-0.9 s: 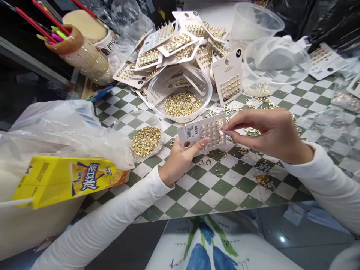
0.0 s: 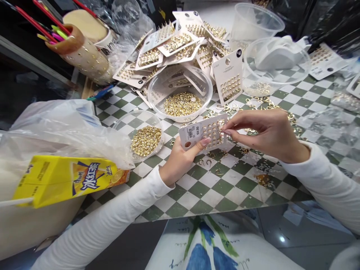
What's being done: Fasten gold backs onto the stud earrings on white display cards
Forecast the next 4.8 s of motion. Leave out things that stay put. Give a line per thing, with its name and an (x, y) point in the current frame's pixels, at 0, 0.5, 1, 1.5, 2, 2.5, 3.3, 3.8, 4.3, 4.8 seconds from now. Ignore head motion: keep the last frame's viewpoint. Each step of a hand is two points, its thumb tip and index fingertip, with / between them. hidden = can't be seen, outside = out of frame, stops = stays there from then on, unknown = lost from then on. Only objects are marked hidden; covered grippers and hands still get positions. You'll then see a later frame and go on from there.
white earring display card: (204, 133) (204, 133) (204, 134) (202, 131) (202, 132) (203, 133) (219, 149) (211, 137) (209, 137) (207, 137)
left hand: (210, 137)/(206, 126) (212, 137)/(207, 122) (213, 138)/(211, 124) (209, 136)/(203, 124) (211, 136)/(209, 128) (209, 137)/(212, 126) (209, 151)/(227, 137) (208, 143)/(218, 121) (208, 145)/(216, 119) (205, 144)/(213, 117)
right hand: (227, 133)/(225, 133) (225, 134)/(226, 132) (225, 135)/(224, 135) (225, 134)/(224, 131) (223, 134)/(223, 133) (225, 131)/(224, 127) (231, 133)/(226, 123) (235, 122)/(232, 116) (226, 150)/(226, 149) (220, 143)/(217, 142)

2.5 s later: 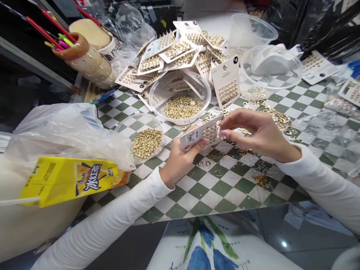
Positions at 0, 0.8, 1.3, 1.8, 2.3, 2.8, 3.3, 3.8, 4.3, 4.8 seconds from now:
white earring display card: (202, 135) (218, 151) (210, 139) (208, 139) (206, 139) (201, 136) (198, 135) (199, 136) (199, 136) (202, 137)
left hand: (209, 138)/(211, 128) (208, 153)/(225, 139) (207, 145)/(217, 123) (208, 147)/(215, 122) (204, 145)/(212, 119) (200, 142)/(209, 118) (196, 142)/(204, 118) (195, 141)/(205, 119) (196, 141)/(206, 119) (199, 145)/(210, 121)
right hand: (223, 133)/(223, 130) (229, 135)/(224, 125) (233, 125)/(230, 119) (225, 151)/(224, 150) (219, 145)/(217, 144) (220, 133)/(219, 135) (218, 139)/(216, 140) (223, 134)/(214, 134) (228, 129)/(226, 127) (224, 136)/(222, 132)

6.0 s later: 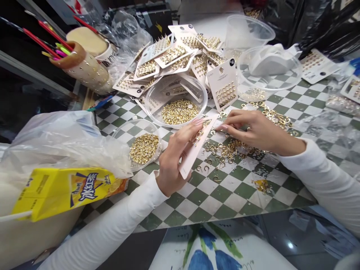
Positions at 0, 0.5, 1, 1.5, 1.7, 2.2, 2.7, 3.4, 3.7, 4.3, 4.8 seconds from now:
right hand: (222, 127)/(217, 131) (231, 117)/(226, 118) (256, 109)/(262, 121) (244, 121)/(252, 136) (232, 122)/(237, 133) (230, 125)/(233, 137) (239, 116)/(242, 125) (230, 142)/(224, 141) (232, 125)/(230, 125) (238, 134)/(238, 133) (234, 135)/(239, 135)

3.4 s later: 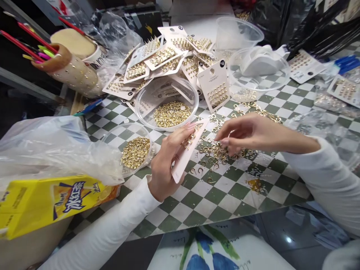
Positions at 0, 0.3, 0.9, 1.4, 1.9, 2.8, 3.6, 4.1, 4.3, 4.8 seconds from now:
white earring display card: (189, 149) (190, 149) (189, 149) (190, 149) (190, 149) (202, 159) (204, 160) (203, 159) (203, 159) (207, 158)
small gold hoop earring: hidden hidden hidden hidden (222, 135) (226, 116) (214, 143) (211, 143) (209, 143) hidden
left hand: (188, 152)/(195, 130) (190, 151)/(196, 130) (191, 151)/(196, 130) (190, 152)/(196, 131) (191, 151)/(199, 130) (207, 166)/(220, 160) (207, 162)/(223, 158) (205, 160)/(221, 156) (204, 160)/(222, 155) (197, 160)/(218, 143)
right hand: (222, 144)/(217, 142) (224, 126)/(222, 126) (230, 135)/(231, 134) (227, 136)/(232, 135) (222, 136)/(225, 135) (228, 123)/(227, 117) (224, 145)/(219, 149) (221, 147)/(216, 150) (222, 146)/(212, 147) (215, 134)/(221, 128)

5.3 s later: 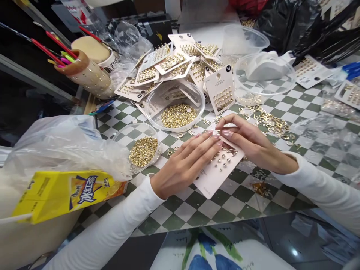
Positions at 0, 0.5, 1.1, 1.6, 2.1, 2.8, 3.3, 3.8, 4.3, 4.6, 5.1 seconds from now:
white earring display card: (216, 163) (198, 144) (197, 146) (198, 146) (193, 142) (190, 142) (191, 141) (191, 141) (191, 140) (192, 140) (199, 143)
tiny earring back: hidden hidden hidden hidden hidden hidden hidden hidden hidden (226, 173) (218, 142)
left hand: (205, 163)/(222, 147) (204, 147)/(208, 132) (202, 146)/(202, 131) (200, 147)/(201, 139) (195, 142)/(192, 125) (195, 141)/(187, 123) (195, 141)/(186, 122) (195, 141)/(188, 126) (196, 141)/(188, 124) (196, 141)/(190, 123) (202, 142)/(198, 126)
right hand: (224, 130)/(218, 131) (219, 145)/(218, 146) (218, 145)/(215, 147) (219, 148)/(215, 149) (247, 164)/(251, 171) (255, 178)/(243, 184) (239, 179)/(234, 183) (243, 178)/(231, 180) (232, 176)/(231, 178) (231, 174)/(232, 176) (224, 143)/(222, 145)

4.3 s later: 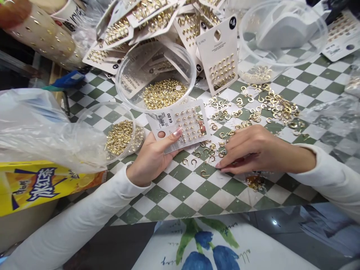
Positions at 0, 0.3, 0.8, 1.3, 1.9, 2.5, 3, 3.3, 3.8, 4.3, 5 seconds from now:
white earring display card: (179, 126) (179, 126) (188, 129) (192, 130) (193, 130) (193, 130) (192, 130) (192, 131) (192, 130) (193, 131) (190, 128)
tiny earring back: hidden (217, 166) (210, 129) (208, 129) (209, 130) (208, 129) (208, 131) stops
left hand: (183, 127)/(176, 106) (183, 127)/(178, 104) (191, 129)/(189, 109) (193, 130)/(192, 108) (193, 130)/(194, 110) (194, 130)/(197, 112) (195, 131)/(198, 111) (195, 132)/(198, 110) (197, 132)/(198, 110) (198, 133)/(202, 116) (196, 131)/(194, 108)
right hand: (224, 170)/(222, 172) (223, 168)/(223, 169) (216, 131)/(215, 133) (212, 131)/(211, 134) (212, 133)/(213, 136) (212, 133)/(210, 135) (215, 135)/(212, 136) (214, 134)/(213, 137) (214, 135)/(216, 140) (211, 136)/(219, 142) (216, 136)/(215, 136)

